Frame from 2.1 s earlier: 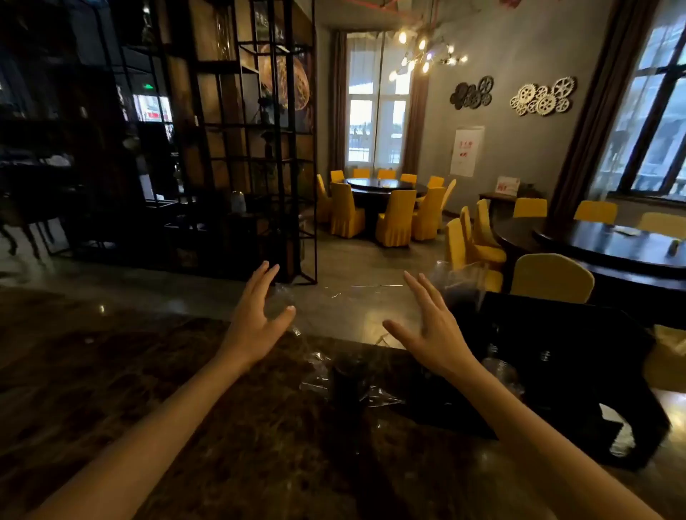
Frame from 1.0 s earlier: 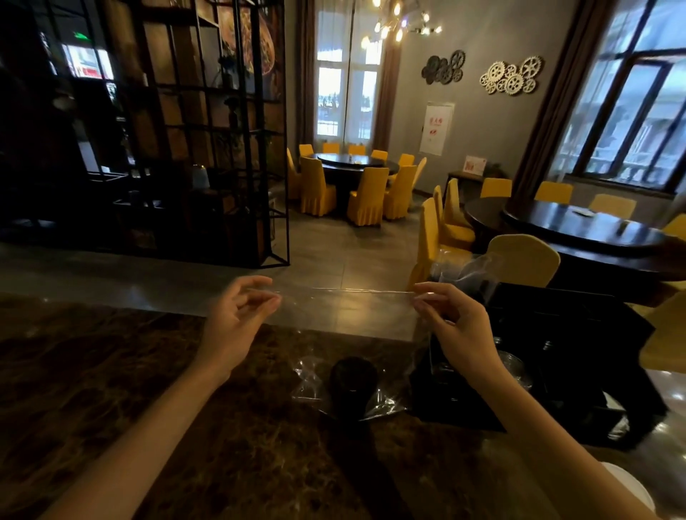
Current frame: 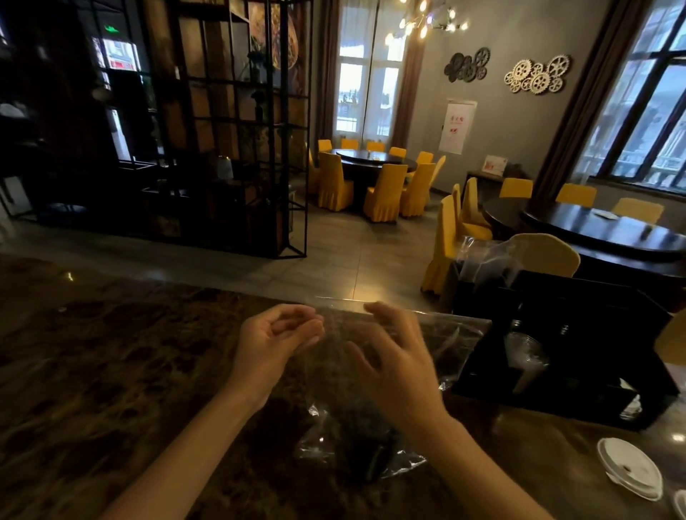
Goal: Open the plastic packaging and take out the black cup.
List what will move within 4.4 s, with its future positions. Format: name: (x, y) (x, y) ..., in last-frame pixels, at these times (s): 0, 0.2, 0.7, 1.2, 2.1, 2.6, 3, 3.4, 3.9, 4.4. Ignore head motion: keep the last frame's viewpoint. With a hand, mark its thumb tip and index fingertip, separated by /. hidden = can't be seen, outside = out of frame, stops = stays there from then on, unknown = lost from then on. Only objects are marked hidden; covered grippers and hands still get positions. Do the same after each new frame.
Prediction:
clear plastic bag: (381, 381) (368, 396) (364, 397) (361, 385) (358, 383) (350, 383) stops
black ribbed cup: (367, 446) (364, 461) (364, 447) (364, 440) (358, 437) (353, 423) stops
left hand: (319, 327)/(314, 312) (319, 328)/(320, 310) (325, 344)/(334, 316) (325, 329)/(329, 312) (327, 333)/(325, 306) (317, 331)/(318, 316) (312, 328)/(314, 312) (302, 328)/(306, 311) (300, 324)/(305, 310) (315, 341)/(315, 319)
right hand: (347, 351)/(351, 329) (319, 350)/(326, 313) (335, 338)/(339, 321) (358, 316)/(358, 308) (341, 319)/(341, 310) (346, 319)/(353, 305) (360, 300)/(361, 288) (383, 301)/(385, 296) (398, 311)/(399, 304) (378, 319)/(387, 309)

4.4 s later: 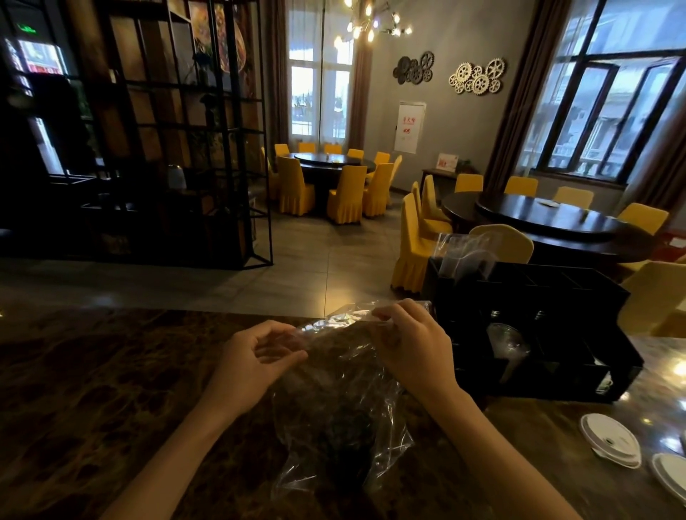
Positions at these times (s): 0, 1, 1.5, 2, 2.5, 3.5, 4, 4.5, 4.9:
clear plastic bag: (341, 399) (351, 390) (361, 392) (363, 381) (373, 382) (395, 395) (371, 395) (362, 393) (367, 389)
left hand: (304, 360)/(301, 336) (359, 321)/(365, 279) (408, 308)/(415, 299) (399, 286)/(399, 286) (422, 310)/(420, 308) (399, 340)/(392, 332) (329, 324)/(336, 301) (333, 340)/(344, 315) (351, 375)/(361, 333)
right hand: (368, 329)/(376, 316) (392, 310)/(394, 305) (396, 339)/(432, 309) (399, 341)/(412, 317) (405, 325)/(399, 327) (420, 302)/(427, 272) (384, 346)/(360, 317) (385, 344)/(358, 312) (396, 378)/(359, 317)

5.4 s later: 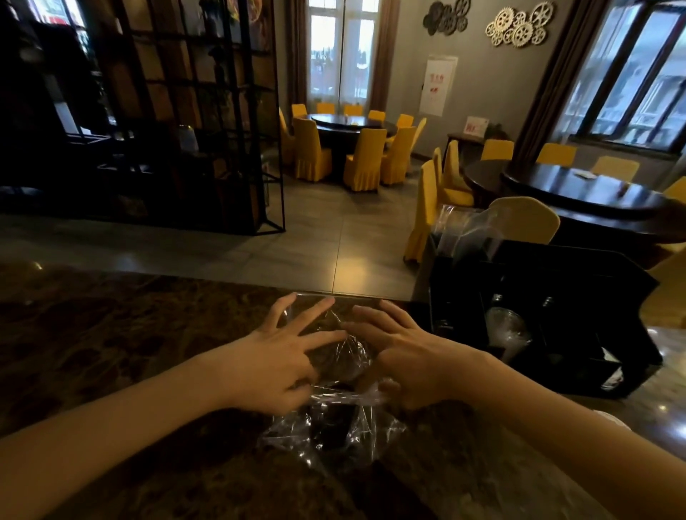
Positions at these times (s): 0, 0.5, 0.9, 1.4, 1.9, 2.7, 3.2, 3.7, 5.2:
clear plastic bag: (334, 399) (344, 416) (340, 430) (338, 443) (342, 445) (319, 427) (336, 421) (370, 406) (378, 379)
black ribbed cup: (332, 418) (332, 418) (332, 418) (332, 418) (332, 418) (332, 413) (355, 416) (388, 417) (391, 416)
left hand: (319, 389)/(311, 393) (324, 434)/(346, 355) (330, 462)/(343, 367) (323, 468)/(334, 373) (321, 462)/(332, 374) (308, 405)/(308, 378) (331, 435)/(327, 414) (365, 434)/(354, 400) (361, 428)/(376, 370)
right hand: (375, 388)/(349, 379) (373, 428)/(329, 354) (361, 447)/(329, 369) (348, 458)/(333, 372) (332, 417)/(322, 377) (327, 447)/(334, 378) (358, 451)/(354, 388) (368, 435)/(393, 398) (368, 433)/(398, 389)

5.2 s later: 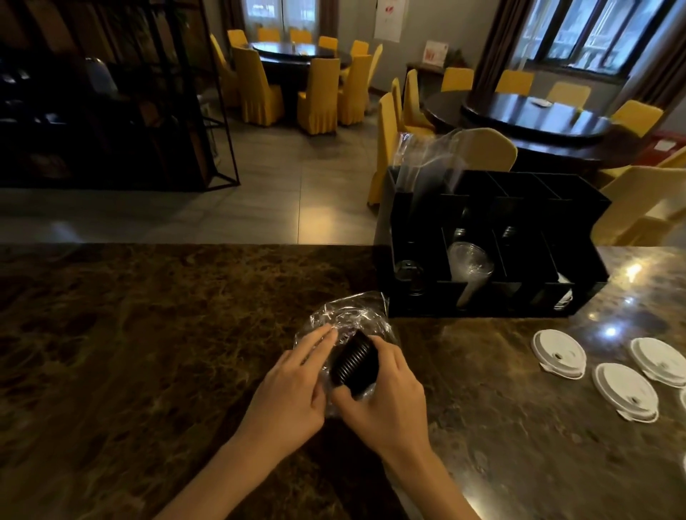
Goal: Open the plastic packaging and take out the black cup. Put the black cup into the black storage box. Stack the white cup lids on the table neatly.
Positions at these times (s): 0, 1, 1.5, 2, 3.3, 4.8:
clear plastic bag: (343, 327) (274, 328) (259, 337) (259, 337) (259, 337) hidden
black ribbed cup: (355, 365) (333, 318) (374, 287) (438, 239) (410, 259) (410, 259)
left hand: (325, 380)/(336, 321) (276, 327)/(280, 300) (373, 336)/(352, 256) (444, 271)/(418, 226) (390, 289)/(410, 296) (544, 349)/(542, 320)
right hand: (332, 384)/(361, 336) (323, 372)/(358, 300) (382, 339)/(390, 270) (453, 282)/(458, 226) (426, 303)/(423, 262) (572, 362)/(584, 327)

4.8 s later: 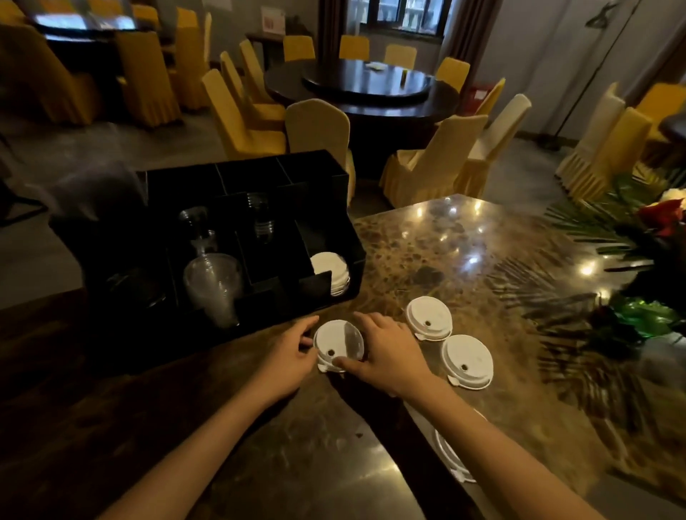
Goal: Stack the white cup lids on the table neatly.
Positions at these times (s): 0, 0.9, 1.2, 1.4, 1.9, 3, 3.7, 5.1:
white cup lid: (339, 344) (389, 325) (399, 356) (397, 362) (394, 363) (468, 431) (463, 432) (472, 350)
white cup lid: (393, 372) (393, 372) (393, 372) (393, 372) (396, 385) (473, 457) (467, 453) (475, 365)
white cup lid: (454, 452) (454, 452) (454, 452) (454, 452) (454, 452) (454, 452) (463, 462) (472, 370)
left hand: (318, 347)/(318, 313) (375, 340)/(370, 304) (386, 369)/(382, 333) (389, 381)/(381, 343) (387, 380)/(375, 335) (464, 459)/(453, 402) (449, 454)/(448, 400) (456, 366)/(463, 328)
right hand: (333, 358)/(353, 310) (390, 346)/(400, 290) (401, 375)/(406, 323) (398, 385)/(403, 333) (390, 387)/(398, 332) (469, 461)/(473, 390) (463, 464)/(472, 394) (469, 367)/(493, 325)

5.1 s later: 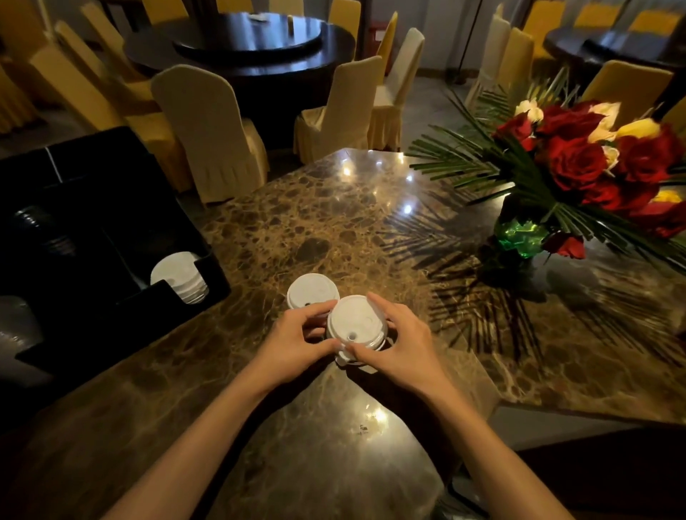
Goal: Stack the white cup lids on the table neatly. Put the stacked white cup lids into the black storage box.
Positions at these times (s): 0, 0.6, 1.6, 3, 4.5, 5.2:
white cup lid: (357, 322) (354, 326) (315, 275) (224, 255) (155, 256) (158, 258)
white cup lid: (357, 339) (354, 342) (316, 292) (231, 275) hidden hidden
white cup lid: (312, 293) (312, 293) (312, 293) (233, 288) hidden hidden
white cup lid: (359, 352) (353, 350) (314, 298) (221, 282) hidden hidden
white cup lid: (357, 344) (355, 348) (317, 298) (236, 280) hidden hidden
left hand: (339, 345)/(340, 301) (342, 349)/(341, 307) (308, 299)/(301, 258) (196, 301)/(211, 283) (138, 336)/(197, 302) (143, 328)/(197, 304)
right hand: (349, 344)/(371, 290) (342, 350)/(366, 296) (305, 299)/(327, 256) (224, 286)/(237, 225) (166, 272)/(168, 254) (167, 273)/(166, 259)

